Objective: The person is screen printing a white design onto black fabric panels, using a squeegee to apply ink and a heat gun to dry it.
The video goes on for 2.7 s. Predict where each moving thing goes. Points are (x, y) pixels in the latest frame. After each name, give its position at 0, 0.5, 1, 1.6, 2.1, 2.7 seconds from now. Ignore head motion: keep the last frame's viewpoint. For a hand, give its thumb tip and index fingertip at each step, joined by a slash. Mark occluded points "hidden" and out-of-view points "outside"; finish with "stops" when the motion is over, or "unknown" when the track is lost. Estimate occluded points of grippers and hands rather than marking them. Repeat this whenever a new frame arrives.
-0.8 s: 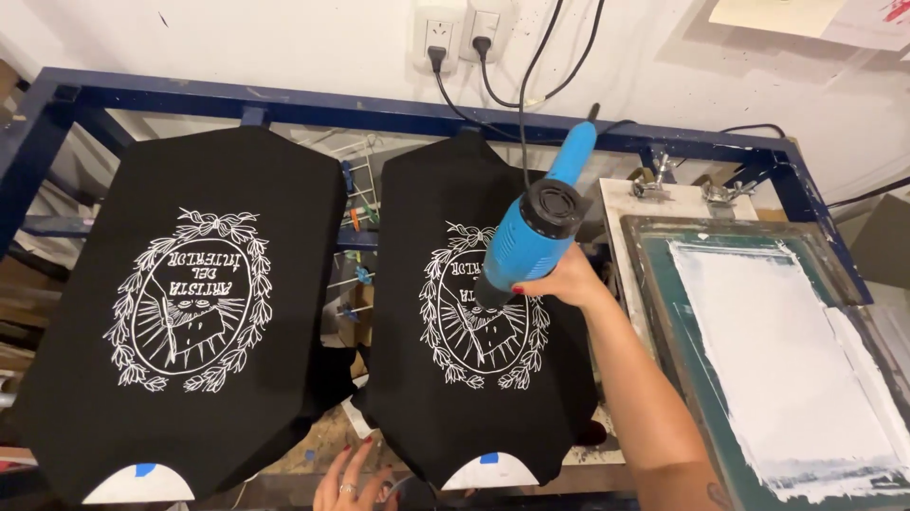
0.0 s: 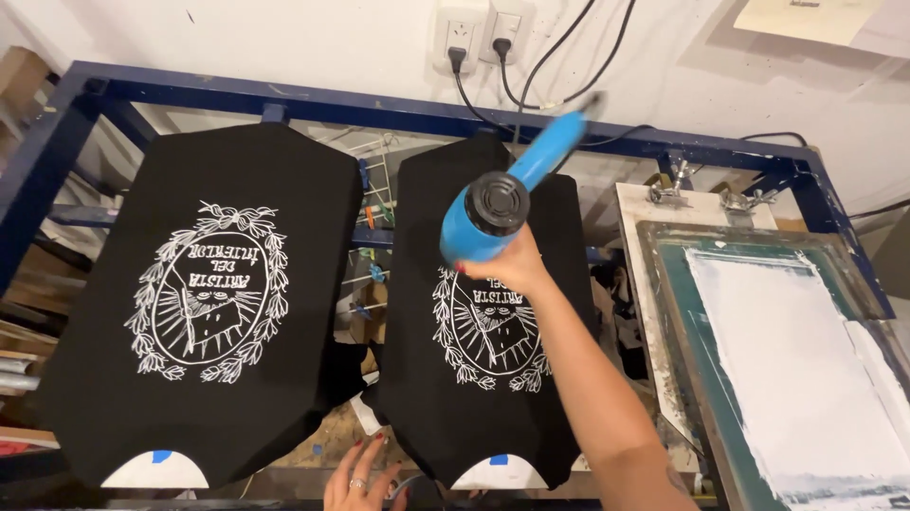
blue heat gun: (495, 210) (535, 237) (641, 257) (745, 231) (765, 250) (442, 192)
left hand: (401, 484)/(399, 466) (370, 375)/(375, 361) (492, 313)/(467, 269) (536, 288)/(523, 243) (511, 339)/(501, 295) (356, 480)/(352, 477)
right hand: (457, 266)/(470, 215) (503, 295)/(511, 246) (597, 322)/(612, 271) (639, 290)/(662, 243) (624, 311)/(647, 239) (420, 305)/(439, 164)

